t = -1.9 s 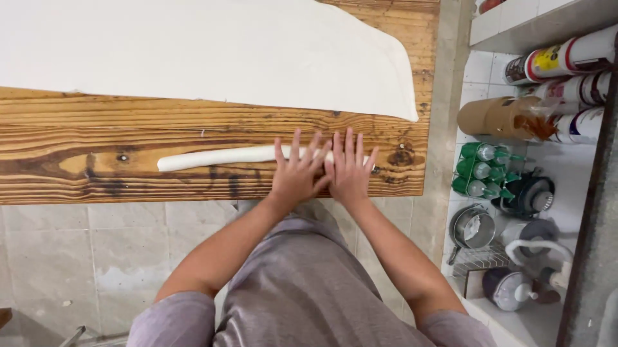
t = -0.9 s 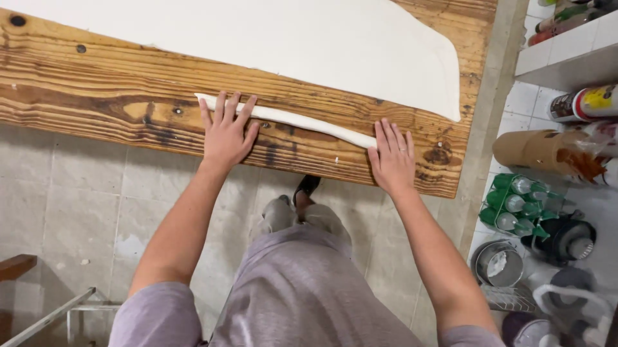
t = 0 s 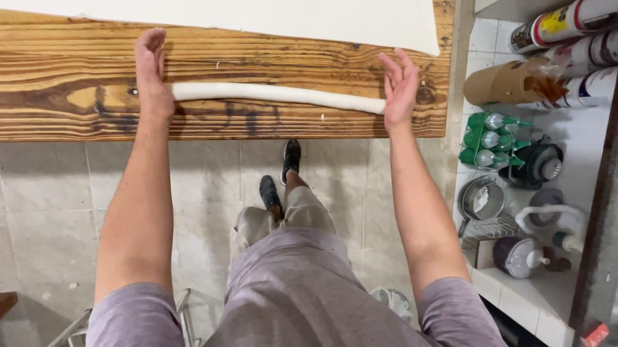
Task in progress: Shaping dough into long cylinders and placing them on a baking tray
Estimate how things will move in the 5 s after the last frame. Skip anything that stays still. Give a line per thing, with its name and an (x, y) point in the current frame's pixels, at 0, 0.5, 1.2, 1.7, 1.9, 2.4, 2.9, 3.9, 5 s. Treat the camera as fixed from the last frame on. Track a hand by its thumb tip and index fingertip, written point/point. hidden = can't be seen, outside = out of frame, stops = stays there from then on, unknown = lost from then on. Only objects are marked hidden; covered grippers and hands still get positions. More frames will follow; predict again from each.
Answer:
long white dough roll: (278, 93) (285, 88) (268, 61) (274, 80) (274, 80) (270, 43) (271, 73) (262, 82) (263, 64)
left hand: (147, 53)/(159, 31) (178, 75)/(187, 54) (171, 3)/outside (172, 36)/(183, 22) (176, 58)/(183, 40) (159, 4)/outside (175, 30)/(183, 11) (178, 37)/(179, 18) outside
right hand: (416, 71)/(394, 52) (401, 89)/(376, 70) (380, 36)/(386, 15) (387, 66)/(372, 52) (385, 76)/(374, 61) (382, 9)/outside (396, 60)/(391, 42) (381, 58)/(378, 40) (385, 30)/(409, 4)

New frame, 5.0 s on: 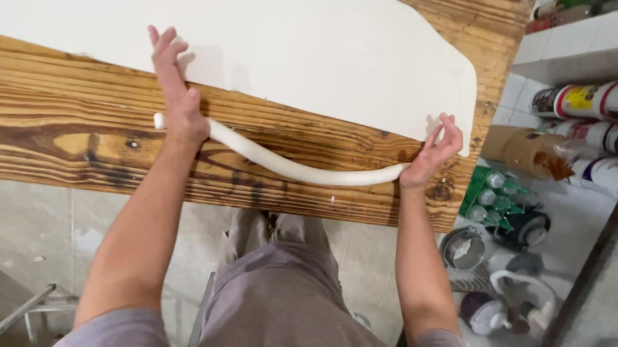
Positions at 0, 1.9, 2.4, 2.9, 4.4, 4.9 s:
long white dough roll: (285, 168) (245, 178) (245, 178) (245, 178) (288, 156) (286, 191)
left hand: (194, 93)/(189, 46) (135, 137)/(148, 132) outside outside/(4, 88) (220, 137)/(220, 116) (205, 181)/(201, 158)
right hand: (423, 153)/(453, 126) (345, 158)/(341, 146) outside/(4, 157) (253, 207)/(254, 193) (368, 168)/(374, 144) (370, 206)/(376, 183)

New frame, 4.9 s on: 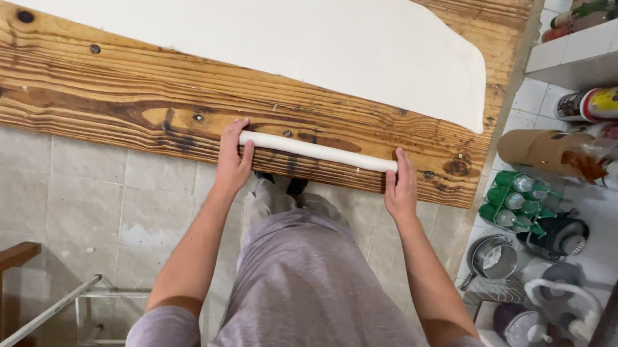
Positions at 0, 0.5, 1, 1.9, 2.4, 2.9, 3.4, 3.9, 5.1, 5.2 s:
long white dough roll: (317, 151) (319, 151) (312, 151) (301, 129) (298, 140) (300, 133) (291, 131) (294, 143) (254, 136) (243, 137)
left hand: (250, 142)/(248, 121) (270, 152)/(269, 126) (208, 110)/(206, 96) (198, 122)/(200, 105) (197, 122)/(199, 99) (193, 124)/(198, 104) (181, 121)/(193, 104) (185, 122)/(197, 106) (224, 140)/(223, 128) (209, 143)/(207, 132)
right hand: (391, 170)/(396, 150) (380, 169)/(392, 148) (346, 119)/(330, 103) (329, 95)/(323, 83) (313, 126)/(307, 113) (321, 107)/(317, 93) (307, 102)/(305, 83) (304, 123)/(308, 102) (286, 147)/(289, 124) (282, 152)/(277, 133)

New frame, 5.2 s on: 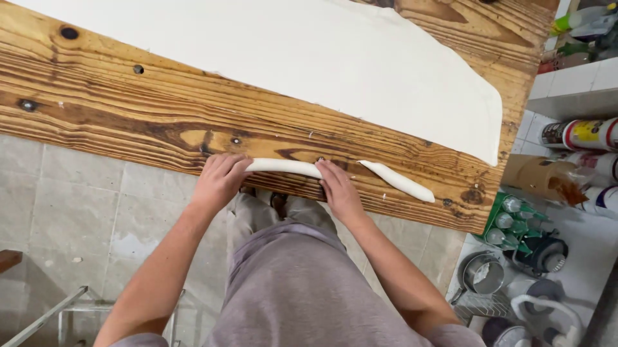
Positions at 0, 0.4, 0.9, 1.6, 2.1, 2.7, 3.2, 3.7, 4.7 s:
long white dough roll: (278, 165) (290, 159) (298, 136) (300, 161) stops
short white dough roll: (398, 180) (398, 180) (398, 180) (404, 184) (408, 192) (418, 190) (427, 185) (420, 187) (411, 186)
left hand: (252, 173)/(250, 162) (271, 145)/(272, 122) (287, 112)/(278, 83) (370, 190)/(385, 164) (381, 196)/(395, 180) (386, 186)/(400, 182) (421, 175)/(430, 149) (396, 192)/(402, 184) (368, 186)/(369, 184)
right hand: (318, 182)/(315, 164) (312, 155)/(316, 130) (317, 125)/(326, 97) (413, 208)/(432, 194) (412, 206)/(428, 187) (429, 196)/(424, 182) (431, 177)/(435, 151) (436, 197)/(431, 186) (427, 206)/(431, 190)

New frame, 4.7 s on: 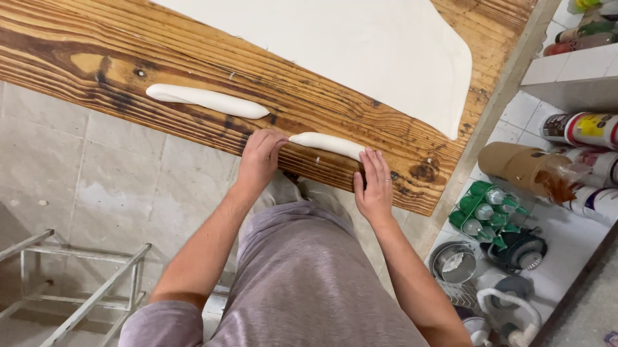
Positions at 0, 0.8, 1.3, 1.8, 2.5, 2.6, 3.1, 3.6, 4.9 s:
short white dough roll: (330, 144) (330, 147) (330, 147) (325, 143) (341, 150) (340, 153) (343, 157) (348, 147) (328, 156)
left hand: (286, 140)/(288, 139) (298, 135)/(293, 134) outside (301, 135)/(306, 113) (317, 148)/(323, 137) (314, 148)/(325, 137) (322, 171)/(335, 146) (346, 150)/(353, 118) (303, 157)/(304, 128)
right hand: (356, 172)/(360, 153) (358, 170)/(362, 152) (359, 167)/(364, 151) (357, 156)/(366, 132) (355, 165)/(358, 147) (347, 170)/(354, 148) (341, 176)/(352, 145) (347, 151)/(358, 119) (356, 171)/(369, 147)

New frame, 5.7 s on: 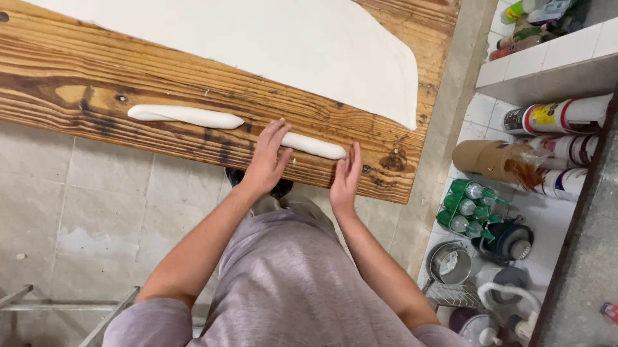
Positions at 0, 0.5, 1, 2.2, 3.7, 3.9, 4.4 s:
long white dough roll: (185, 115) (185, 115) (185, 115) (184, 112) (165, 133) (168, 133) (179, 138)
short white dough roll: (311, 146) (310, 145) (308, 149) (303, 147) (297, 145) stops
left hand: (292, 150)/(289, 126) (303, 159)/(307, 132) (329, 190)/(321, 150) (227, 130)/(219, 105) (133, 139)/(111, 105) (132, 138)/(119, 111) (135, 165)/(144, 152)
right hand: (343, 161)/(359, 144) (320, 160)/(330, 130) (313, 174)/(318, 146) (284, 152)/(292, 126) (183, 143)/(189, 117) (183, 142)/(185, 114) (177, 116)/(176, 104)

